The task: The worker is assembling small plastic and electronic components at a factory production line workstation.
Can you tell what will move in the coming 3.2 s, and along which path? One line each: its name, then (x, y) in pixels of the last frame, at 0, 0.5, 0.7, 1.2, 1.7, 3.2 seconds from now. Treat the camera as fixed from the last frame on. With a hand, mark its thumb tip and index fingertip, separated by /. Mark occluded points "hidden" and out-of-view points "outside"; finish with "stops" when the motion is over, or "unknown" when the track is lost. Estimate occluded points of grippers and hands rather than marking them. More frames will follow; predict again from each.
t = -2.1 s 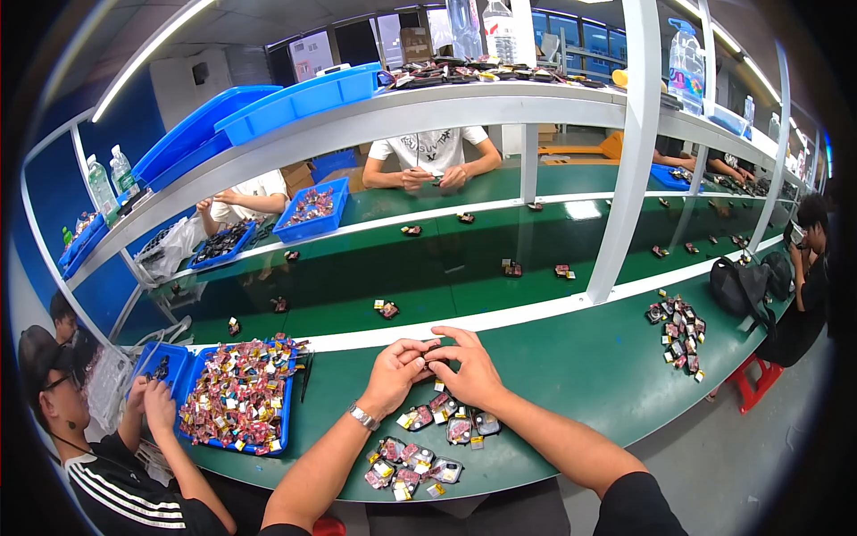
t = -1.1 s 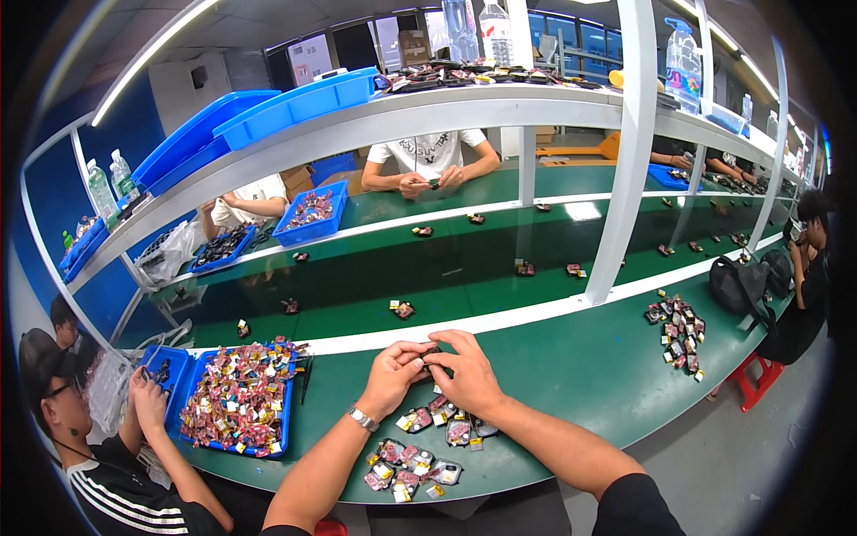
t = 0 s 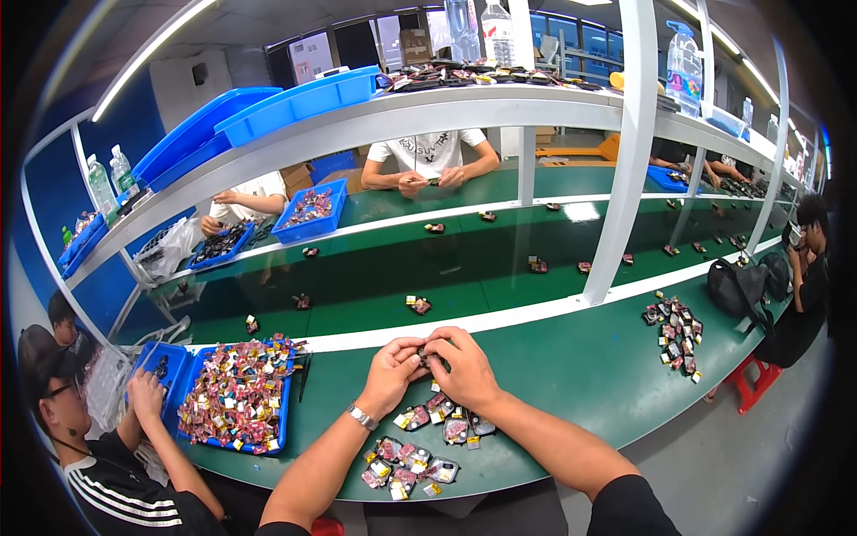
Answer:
black casing with red circuit board: (424, 355) (425, 357) (426, 359) (425, 352) (424, 356) (486, 284)
right hand: (433, 359)/(430, 352) (434, 355)/(435, 347) (431, 358)/(432, 350) (432, 361)/(430, 353) (432, 360)/(431, 354) (487, 298)/(489, 262)

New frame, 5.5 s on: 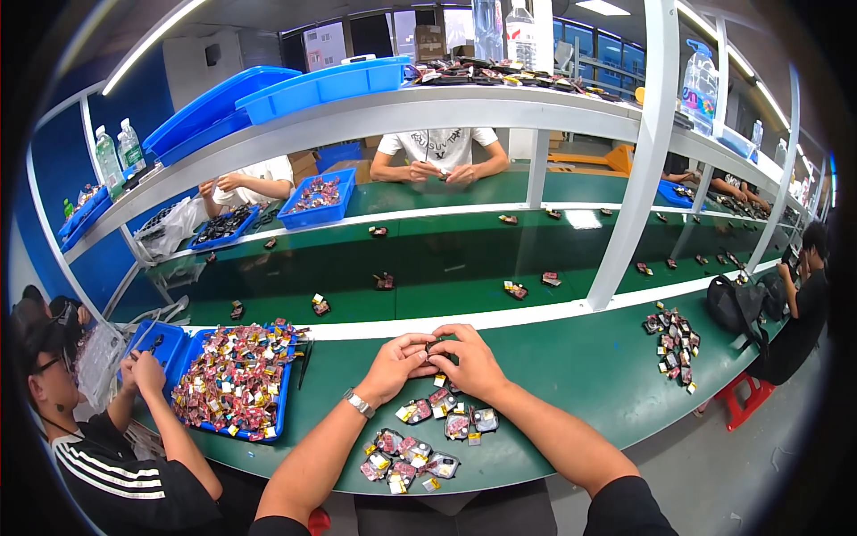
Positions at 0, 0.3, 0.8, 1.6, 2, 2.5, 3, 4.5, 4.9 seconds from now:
black casing with red circuit board: (431, 350) (429, 351) (431, 347) (428, 350) (435, 348) (455, 328) (534, 282) stops
black casing with circuit board and battery: (516, 289) (516, 289) (516, 289) (516, 289) (516, 289) (516, 289) (560, 282) (410, 346) (415, 347)
left hand: (426, 352)/(432, 340) (425, 352)/(431, 341) (422, 350)/(428, 337) (423, 349)/(430, 336) (424, 349)/(429, 338) (420, 342)/(418, 328) (427, 348)/(431, 335) stops
right hand: (437, 359)/(435, 352) (436, 362)/(430, 353) (437, 358)/(433, 348) (435, 351)/(434, 342) (433, 353)/(432, 344) (442, 320)/(443, 316) (557, 289)/(567, 273) (441, 354)/(435, 344) (441, 355)/(435, 346)

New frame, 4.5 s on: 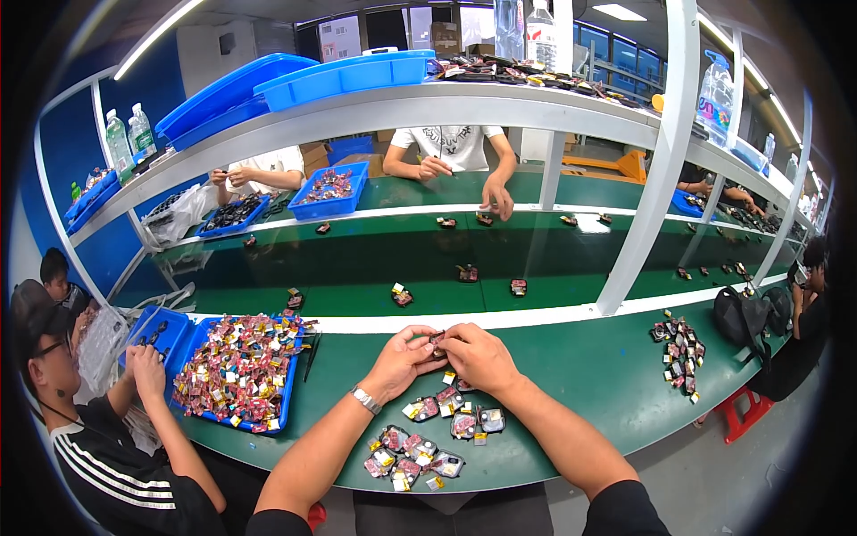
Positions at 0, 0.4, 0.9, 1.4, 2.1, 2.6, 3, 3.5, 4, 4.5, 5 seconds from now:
black casing with circuit board and battery: (438, 344) (443, 345) (444, 346) (448, 346) (478, 342) (481, 346) (484, 345) (487, 343) (478, 344) (480, 339) (484, 335)

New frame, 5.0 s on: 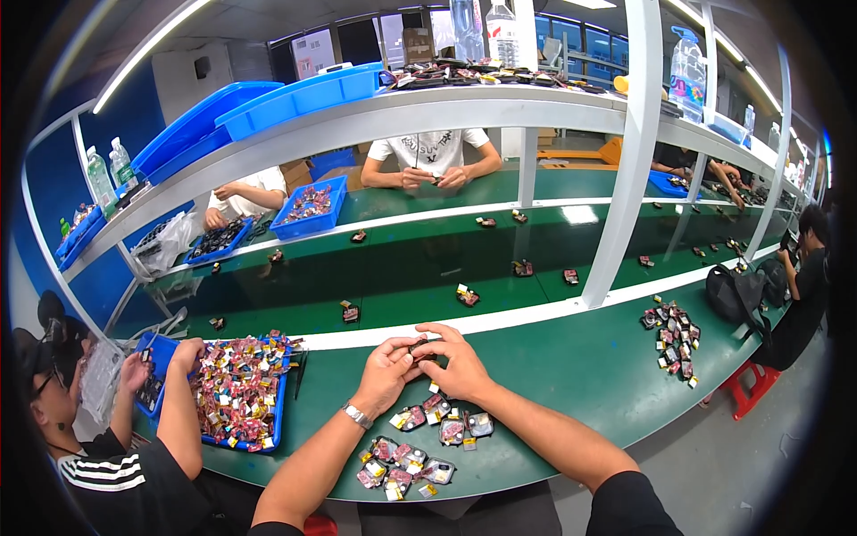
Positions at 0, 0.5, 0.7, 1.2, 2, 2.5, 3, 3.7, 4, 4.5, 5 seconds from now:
black casing with circuit board and battery: (418, 350) (418, 353) (418, 354) (416, 323) (443, 304) stops
black casing with red circuit board: (522, 268) (522, 268) (522, 268) (522, 268) (542, 262) (416, 360) (413, 365) (413, 382) stops
black casing with circuit board and battery: (467, 296) (467, 296) (467, 296) (467, 296) (467, 296) (467, 296) (524, 288) (383, 375) (389, 363) (391, 363) (396, 366)
left hand: (411, 354)/(414, 340) (412, 355)/(415, 340) (414, 353)/(418, 340) (399, 347)/(394, 329) (411, 353)/(414, 343) (407, 347)/(424, 345) (409, 354)/(418, 353) (418, 352)/(428, 347) (418, 350)/(427, 336) (418, 350)/(426, 337) (425, 361)/(430, 346)
right hand: (423, 364)/(417, 355) (428, 360)/(426, 350) (427, 360)/(426, 349) (429, 310)/(433, 309) (540, 270)/(550, 261) (432, 372)/(421, 331) (523, 297)/(533, 277) (437, 373)/(420, 338) (431, 359)/(427, 341) (439, 362)/(432, 351) (440, 366)/(437, 358)

